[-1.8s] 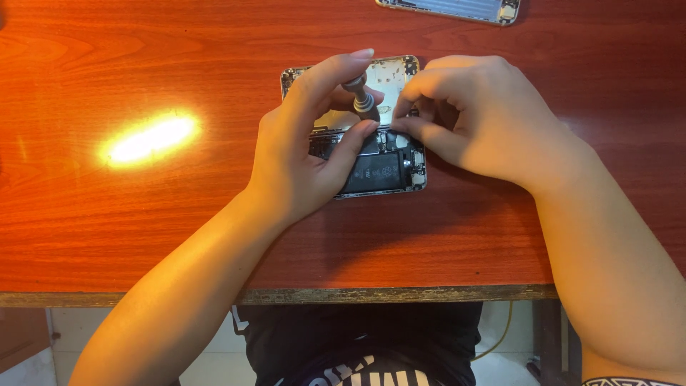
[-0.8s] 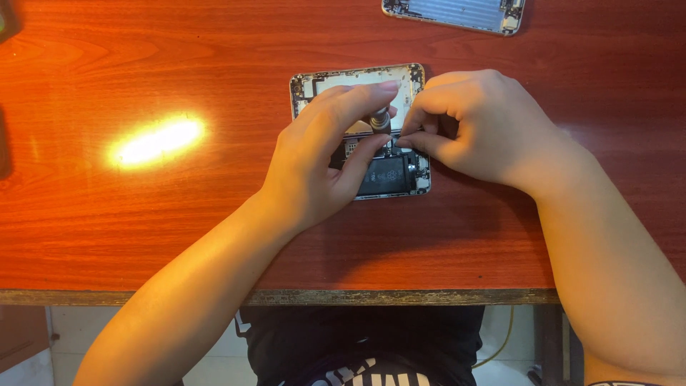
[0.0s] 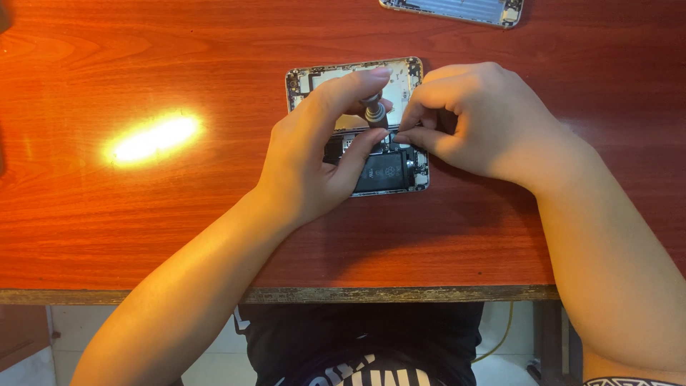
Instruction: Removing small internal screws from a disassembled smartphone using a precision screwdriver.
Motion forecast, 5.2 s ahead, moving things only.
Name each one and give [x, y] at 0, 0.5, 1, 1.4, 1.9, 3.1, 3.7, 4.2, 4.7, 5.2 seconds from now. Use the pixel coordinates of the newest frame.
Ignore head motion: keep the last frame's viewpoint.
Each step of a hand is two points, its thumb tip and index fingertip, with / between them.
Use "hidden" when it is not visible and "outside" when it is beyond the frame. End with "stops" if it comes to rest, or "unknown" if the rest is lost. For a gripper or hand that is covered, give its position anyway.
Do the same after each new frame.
gray precision screwdriver: [375, 113] [374, 111] [370, 113] [385, 126] [390, 127] [407, 140] [390, 122] [387, 119] [381, 113] [375, 112]
left hand: [377, 124]/[378, 80] [379, 128]/[367, 82] [379, 130]/[365, 83] [391, 141]/[392, 99] [395, 141]/[396, 99] [396, 151]/[424, 118] [393, 141]/[394, 87] [391, 139]/[388, 84] [388, 136]/[376, 77] [385, 134]/[363, 75]
right hand: [407, 140]/[413, 139] [394, 145]/[395, 138] [405, 123]/[405, 121] [417, 127]/[415, 127] [416, 138]/[418, 137] [414, 132]/[450, 141] [414, 137]/[411, 137] [411, 138]/[410, 143] [415, 137]/[413, 141] [405, 147]/[403, 151]

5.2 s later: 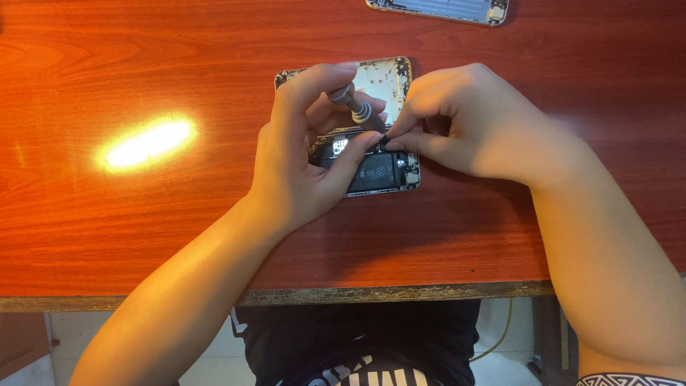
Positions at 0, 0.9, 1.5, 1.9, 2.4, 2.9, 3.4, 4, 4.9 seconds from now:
gray precision screwdriver: [361, 112] [352, 108] [388, 106] [389, 110] [410, 120] [412, 119] hidden hidden [416, 127]
left hand: [372, 134]/[347, 75] [362, 126]/[346, 66] [398, 124]/[396, 57] [397, 131]/[396, 66] [413, 140]/[426, 85] [413, 138]/[429, 83] [368, 168]/[454, 141] [409, 145]/[462, 126] [415, 140]/[437, 100]
right hand: [394, 146]/[392, 150] [407, 113]/[409, 117] [415, 115]/[420, 112] [414, 117]/[420, 116] [423, 124]/[435, 126] [427, 126]/[439, 128] [436, 127]/[440, 141] [443, 125]/[453, 137] [427, 121]/[457, 125]

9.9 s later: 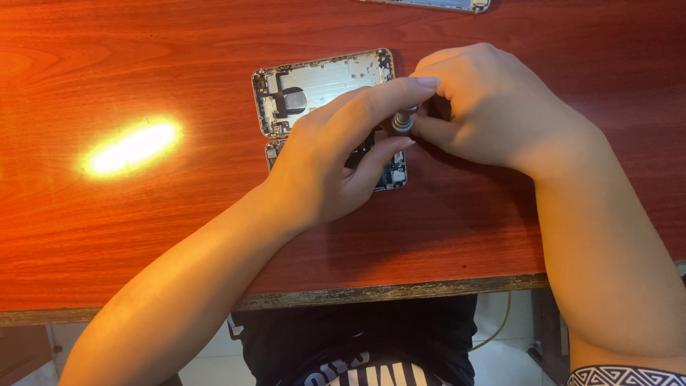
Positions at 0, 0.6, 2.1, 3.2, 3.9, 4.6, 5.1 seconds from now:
gray precision screwdriver: [402, 121] [344, 68] [356, 92] [407, 146] [376, 110] [343, 70] [342, 71]
left hand: [398, 134]/[424, 93] [365, 91]/[321, 10] [375, 110]/[347, 42] [403, 149]/[432, 116] [368, 155]/[448, 149] [363, 98]/[315, 14] [369, 99]/[312, 14]
right hand: [416, 115]/[446, 116] [385, 120]/[390, 114] [390, 115]/[406, 107] [422, 122]/[417, 131] [426, 125]/[425, 136] [388, 124]/[395, 121] [383, 133]/[392, 127]

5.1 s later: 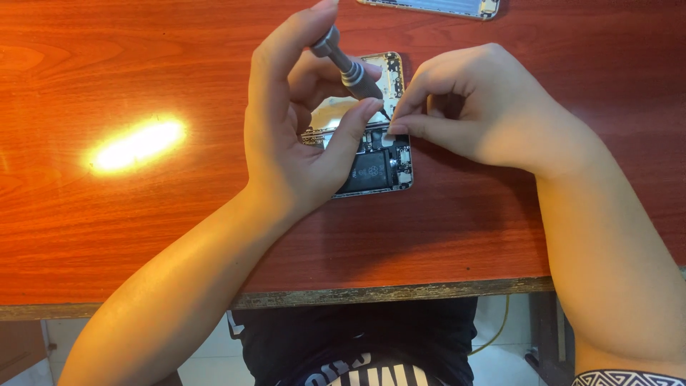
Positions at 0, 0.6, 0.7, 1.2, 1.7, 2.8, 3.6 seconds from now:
gray precision screwdriver: [353, 74] [394, 122] [392, 121] [402, 138] hidden hidden [412, 159]
left hand: [378, 102]/[327, 17] [396, 147]/[406, 81] [395, 145]/[405, 81] [392, 151]/[424, 111] [360, 172]/[437, 159] [415, 143]/[436, 153] [427, 163]/[432, 144]
right hand: [389, 135]/[399, 130] [415, 114]/[410, 118] [410, 123]/[413, 124] [403, 130]/[419, 135] [427, 136]/[422, 139] [427, 138]/[420, 136] [431, 131]/[417, 137]

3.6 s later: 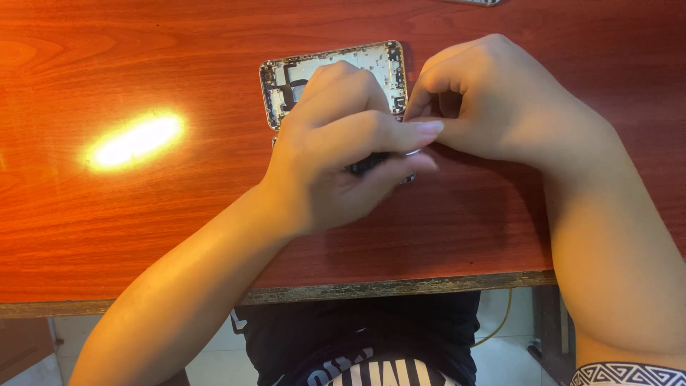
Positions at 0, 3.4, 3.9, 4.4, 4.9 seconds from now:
gray precision screwdriver: [413, 151] outside [367, 115] [383, 113] [388, 122]
left hand: [428, 155]/[432, 135] outside [382, 142]/[360, 72] [399, 138]/[385, 75] [393, 141]/[393, 81]
right hand: [432, 123]/[418, 130] [397, 59]/[413, 67] [391, 117]/[404, 118] [406, 130]/[415, 125] [399, 123]/[436, 125]

